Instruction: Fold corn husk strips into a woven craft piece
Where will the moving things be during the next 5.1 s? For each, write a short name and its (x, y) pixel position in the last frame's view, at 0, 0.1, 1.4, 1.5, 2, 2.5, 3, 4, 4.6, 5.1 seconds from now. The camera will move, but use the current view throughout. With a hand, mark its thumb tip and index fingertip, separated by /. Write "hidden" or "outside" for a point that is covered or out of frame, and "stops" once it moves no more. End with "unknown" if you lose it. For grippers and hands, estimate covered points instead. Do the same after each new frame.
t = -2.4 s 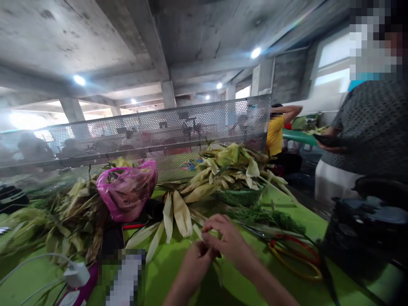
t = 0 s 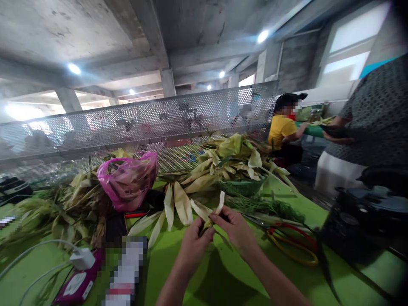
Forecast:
woven corn husk strips: (209, 219) (210, 220) (195, 214) (195, 214) (190, 215) (188, 216) (193, 218) (200, 220) (204, 223) (208, 224)
left hand: (216, 226)/(216, 221) (217, 224)/(218, 219) (195, 213)/(201, 215) (195, 214)/(199, 214) (189, 212)/(191, 210) (191, 212)/(192, 214) (195, 213)/(193, 214) (204, 220)/(203, 222) (211, 227)/(210, 230) (217, 233)/(217, 239)
right hand: (211, 213)/(211, 217) (211, 212)/(211, 217) (204, 214)/(206, 213) (202, 219)/(207, 226) (200, 223)/(200, 220) (197, 227)/(197, 233) (197, 220)/(200, 230) (212, 209)/(215, 199) (206, 213)/(217, 223) (205, 218)/(208, 222)

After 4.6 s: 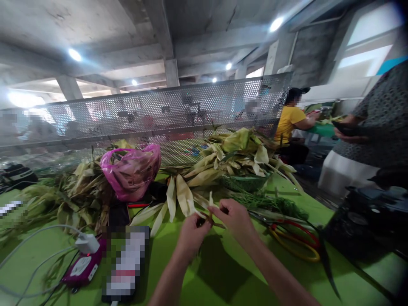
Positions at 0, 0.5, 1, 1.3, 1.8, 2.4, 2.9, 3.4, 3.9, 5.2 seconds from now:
woven corn husk strips: (207, 216) (210, 218) (199, 209) (201, 210) (196, 208) (196, 216) (202, 212) (206, 211) (203, 211) (201, 210)
left hand: (214, 221)/(213, 223) (220, 226)/(219, 232) (198, 207)/(201, 212) (200, 209)/(200, 214) (197, 206)/(198, 208) (197, 208)/(193, 217) (203, 210)/(198, 215) (208, 212)/(203, 213) (204, 211)/(203, 213) (199, 208)/(198, 208)
right hand: (209, 207)/(219, 216) (209, 211)/(211, 216) (205, 209)/(207, 218) (206, 207)/(209, 214) (196, 216)/(194, 212) (199, 225)/(194, 223) (203, 213)/(201, 217) (208, 208)/(208, 212) (214, 204)/(218, 193) (207, 205)/(208, 210)

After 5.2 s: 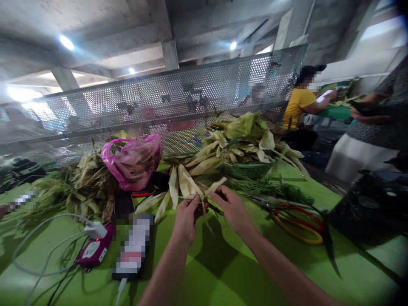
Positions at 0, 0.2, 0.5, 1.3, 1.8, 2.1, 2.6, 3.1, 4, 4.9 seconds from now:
woven corn husk strips: (204, 198) (201, 196) (206, 196) (194, 197) (206, 204) (205, 199) (210, 204) (206, 200) (206, 210) (202, 204)
left hand: (202, 195)/(201, 196) (197, 193)/(199, 192) (205, 197)/(204, 196) (198, 193)/(194, 195) (212, 203)/(210, 203) (207, 198)/(200, 198) (212, 209)/(211, 214) (212, 202)/(208, 208) unknown
right hand: (210, 193)/(211, 197) (207, 199)/(208, 202) (208, 203)/(208, 204) (201, 221)/(198, 226) (210, 200)/(213, 203) (211, 201)/(214, 195) (212, 202)/(211, 203) (210, 198)/(210, 198) (204, 216)/(205, 204) (206, 204)/(204, 212)

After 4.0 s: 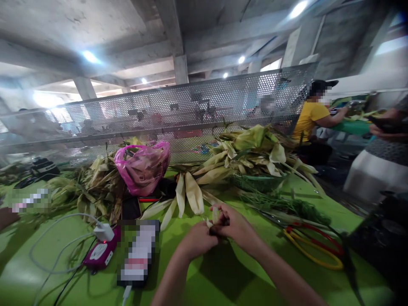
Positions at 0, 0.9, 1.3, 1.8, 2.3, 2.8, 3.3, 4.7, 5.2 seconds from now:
woven corn husk strips: (214, 221) (209, 214) (212, 216) (212, 214) (216, 213) (215, 214) (216, 204) (228, 215) (232, 226)
right hand: (211, 227)/(212, 214) (214, 215)/(211, 223) (216, 212)/(217, 212) (215, 212)/(215, 217) (221, 213)/(219, 215) (220, 211)/(217, 213) (218, 207)/(228, 202) (237, 197)/(233, 198) (226, 206)/(227, 211)

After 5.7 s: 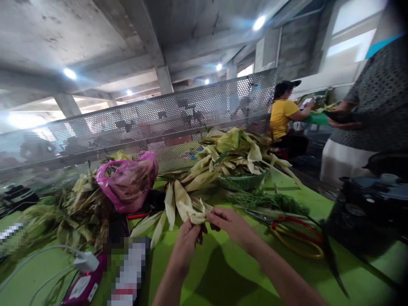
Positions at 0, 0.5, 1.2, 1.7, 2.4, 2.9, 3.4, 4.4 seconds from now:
woven corn husk strips: (200, 217) (201, 220) (212, 223) (210, 227) (195, 215) (195, 215) (211, 223) (203, 217)
left hand: (203, 221)/(204, 227) (199, 226)/(198, 229) (216, 224)/(217, 233) (223, 233)/(223, 238) (194, 213)/(200, 214) (195, 214)/(196, 222) (209, 219)/(212, 230) (206, 218)/(211, 226)
right hand: (207, 212)/(211, 222) (208, 213)/(212, 221) (213, 206)/(214, 213) (207, 216)/(208, 222) (204, 215)/(206, 223) (204, 217)/(211, 225) (211, 207)/(213, 214) (209, 208)/(208, 203)

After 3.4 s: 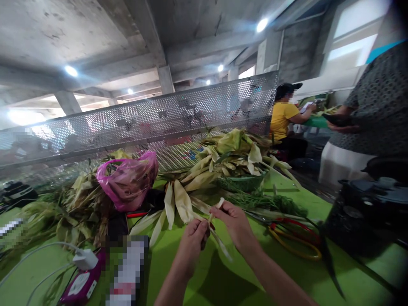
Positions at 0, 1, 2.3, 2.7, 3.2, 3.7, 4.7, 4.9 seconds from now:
woven corn husk strips: (210, 223) (202, 217) (191, 215) (192, 214) (197, 214) (202, 219) (208, 225) (202, 220)
left hand: (208, 219)/(211, 230) (205, 218)/(210, 226) (190, 212)/(193, 215) (190, 211)/(195, 214) (197, 214)/(200, 224) (204, 217)/(203, 226) (220, 229)/(220, 231) (210, 222)/(209, 225)
right hand: (211, 207)/(212, 214) (209, 208)/(208, 203) (197, 223)/(202, 233) (198, 216)/(196, 220) (201, 213)/(202, 216) (209, 208)/(211, 211) (206, 211)/(211, 218) (206, 208)/(206, 217)

